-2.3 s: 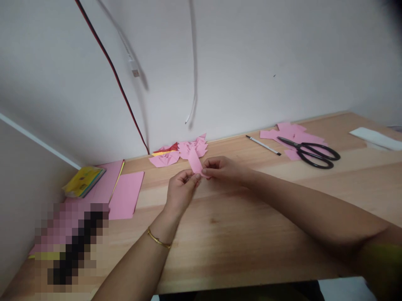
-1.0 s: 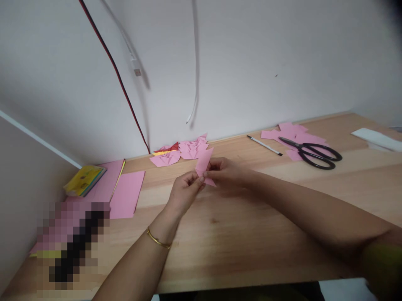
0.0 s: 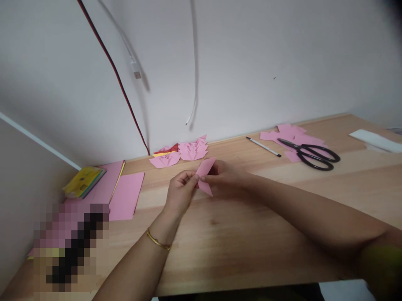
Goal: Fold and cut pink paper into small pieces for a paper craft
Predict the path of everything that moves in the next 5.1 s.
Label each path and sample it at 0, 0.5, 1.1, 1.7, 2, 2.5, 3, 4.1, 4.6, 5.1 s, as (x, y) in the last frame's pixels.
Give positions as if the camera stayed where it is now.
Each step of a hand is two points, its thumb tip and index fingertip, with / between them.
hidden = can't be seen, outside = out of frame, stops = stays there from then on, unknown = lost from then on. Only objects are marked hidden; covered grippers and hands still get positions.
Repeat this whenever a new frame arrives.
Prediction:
small folded pink paper piece: (203, 173) (204, 182) (206, 182) (203, 178) (201, 175) (206, 178) (203, 173) (203, 174) (205, 177) (205, 177)
right hand: (202, 179)/(202, 178) (204, 182)/(205, 179) (207, 181)/(207, 179) (207, 176)/(197, 174) (205, 174)/(197, 165) (201, 177)/(203, 175) (203, 168)/(204, 174) (205, 173)/(202, 173) (206, 174)/(205, 177) (205, 175)/(207, 178)

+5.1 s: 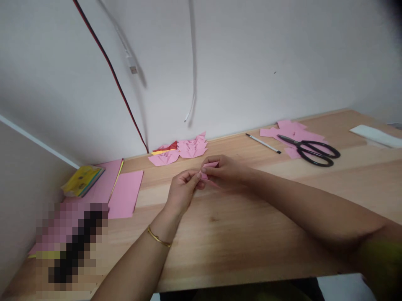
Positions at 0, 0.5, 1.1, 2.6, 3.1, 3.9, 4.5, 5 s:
left hand: (202, 174)/(204, 176) (204, 176)/(205, 179) (203, 176)/(204, 178) (203, 175)/(202, 179) (204, 177)/(203, 179) (207, 179)/(204, 185) (205, 176)/(202, 176) (203, 177)/(202, 174)

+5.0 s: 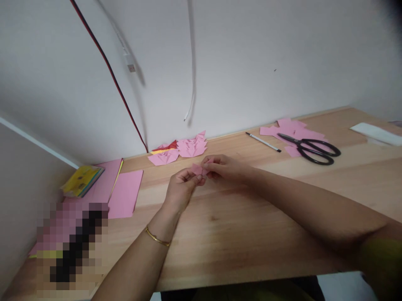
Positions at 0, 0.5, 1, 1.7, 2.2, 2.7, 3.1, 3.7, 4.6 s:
left hand: (203, 176)/(202, 173) (195, 176)/(198, 172) (196, 177)/(200, 172) (206, 178)/(204, 176) (200, 175)/(198, 173) (201, 176)/(199, 174) (202, 175)/(200, 175) (204, 178)/(202, 178) (203, 175)/(201, 177)
right hand: (203, 168)/(205, 174) (205, 163)/(201, 172) (206, 174)/(204, 174) (206, 177)/(210, 178) (210, 177)/(203, 178) (203, 176)/(203, 173) stops

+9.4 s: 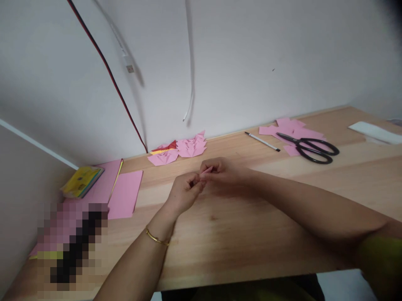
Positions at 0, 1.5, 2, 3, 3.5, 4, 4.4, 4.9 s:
small folded pink paper piece: (205, 172) (197, 166) (197, 168) (201, 169) (198, 165) (200, 168) (199, 169) (205, 171)
left hand: (206, 181)/(201, 190) (199, 172)/(198, 174) (204, 176)/(201, 181) (201, 178)/(202, 175) (196, 172)/(194, 166) (202, 174)/(199, 178) (203, 174)/(198, 181) (204, 179)/(199, 188)
right hand: (202, 177)/(205, 180) (200, 175)/(202, 176) (201, 172)/(204, 174) (204, 174)/(205, 174) (207, 153)/(202, 159) (200, 174)/(202, 173) (202, 172)/(205, 173) (202, 179)/(203, 177)

